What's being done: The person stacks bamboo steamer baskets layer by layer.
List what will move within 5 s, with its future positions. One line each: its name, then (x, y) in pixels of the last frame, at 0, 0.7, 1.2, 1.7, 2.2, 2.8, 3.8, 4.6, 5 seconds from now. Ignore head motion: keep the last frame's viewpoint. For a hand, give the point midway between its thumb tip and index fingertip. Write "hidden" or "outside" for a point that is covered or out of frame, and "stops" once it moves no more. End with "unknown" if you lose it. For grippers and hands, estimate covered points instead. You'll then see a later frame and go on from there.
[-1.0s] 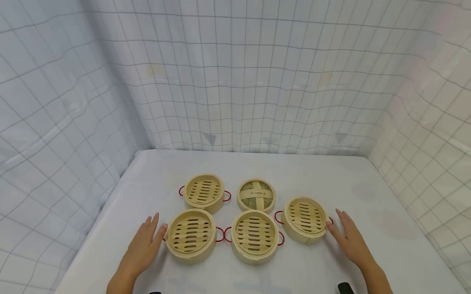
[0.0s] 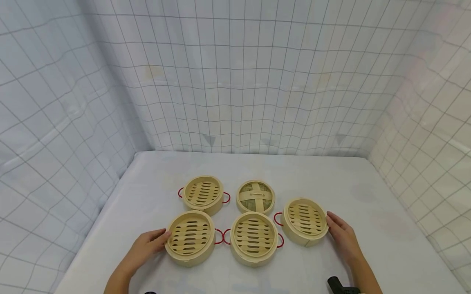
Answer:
bamboo steamer basket with red handles: (190, 237) (190, 237) (189, 237) (185, 234) (199, 214) (248, 200) (299, 205) (313, 212) (313, 212)
left hand: (162, 230) (164, 230) (164, 229) (158, 227) (171, 208) (218, 194) (269, 197) (285, 202) (284, 203)
right hand: (319, 213) (315, 225) stops

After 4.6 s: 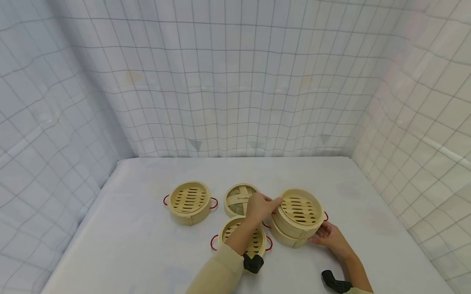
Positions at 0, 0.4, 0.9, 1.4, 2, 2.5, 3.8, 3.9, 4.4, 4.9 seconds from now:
bamboo steamer basket with red handles: (300, 212) (301, 213) (297, 210) (295, 210) (293, 210) (291, 210) (286, 209) stops
bamboo steamer basket with red handles: (249, 243) (249, 243) (249, 243) (249, 243) (249, 243) (249, 243) (249, 243) (249, 243) (238, 239) (238, 238)
left hand: (272, 204) (271, 205) (269, 204) (270, 205) (271, 205) (264, 201) (213, 221) (214, 223) (216, 231) (216, 235)

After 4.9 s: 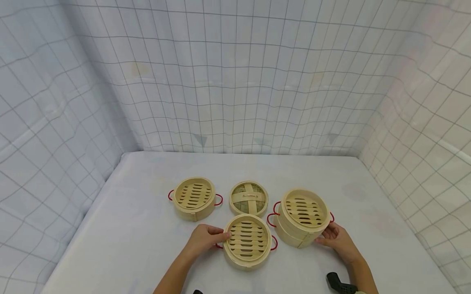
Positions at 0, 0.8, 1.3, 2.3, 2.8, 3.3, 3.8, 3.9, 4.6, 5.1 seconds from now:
bamboo steamer basket with red handles: (247, 241) (247, 241) (248, 241) (261, 220) (282, 208) (304, 203) (308, 202) stops
left hand: (221, 233) (221, 232) (222, 232) (230, 210) (252, 197) (273, 193) (279, 192) stops

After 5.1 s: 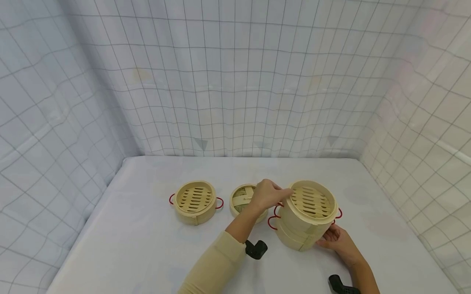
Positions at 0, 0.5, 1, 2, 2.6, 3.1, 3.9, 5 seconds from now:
left hand: (282, 196) (282, 197) (283, 198) (282, 197) (276, 192) (247, 189) (166, 189) (173, 195)

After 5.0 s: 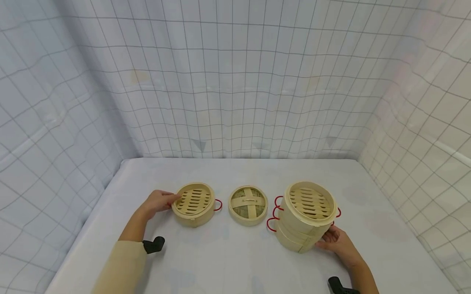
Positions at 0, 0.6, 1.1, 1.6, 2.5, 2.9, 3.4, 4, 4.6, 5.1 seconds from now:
bamboo steamer basket with red handles: (194, 204) (194, 204) (194, 203) (202, 184) (261, 167) (287, 171) (306, 181) (317, 192) stops
left hand: (171, 197) (171, 201) (169, 198) (176, 181) (229, 161) (255, 164) (274, 170) (284, 180) stops

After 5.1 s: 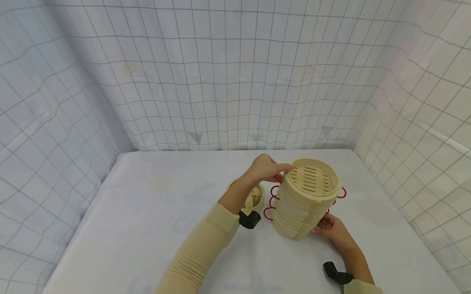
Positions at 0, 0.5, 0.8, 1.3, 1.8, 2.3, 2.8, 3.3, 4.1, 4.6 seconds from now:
woven bamboo steamer lid: (250, 197) (250, 197) (250, 197) (246, 195) (247, 194) (246, 195) (247, 169) (265, 148) (318, 164) (323, 171)
left hand: (279, 173) (263, 164) (248, 174) (242, 189) (241, 190) (241, 190) (239, 165) (257, 140) (308, 151) (313, 159)

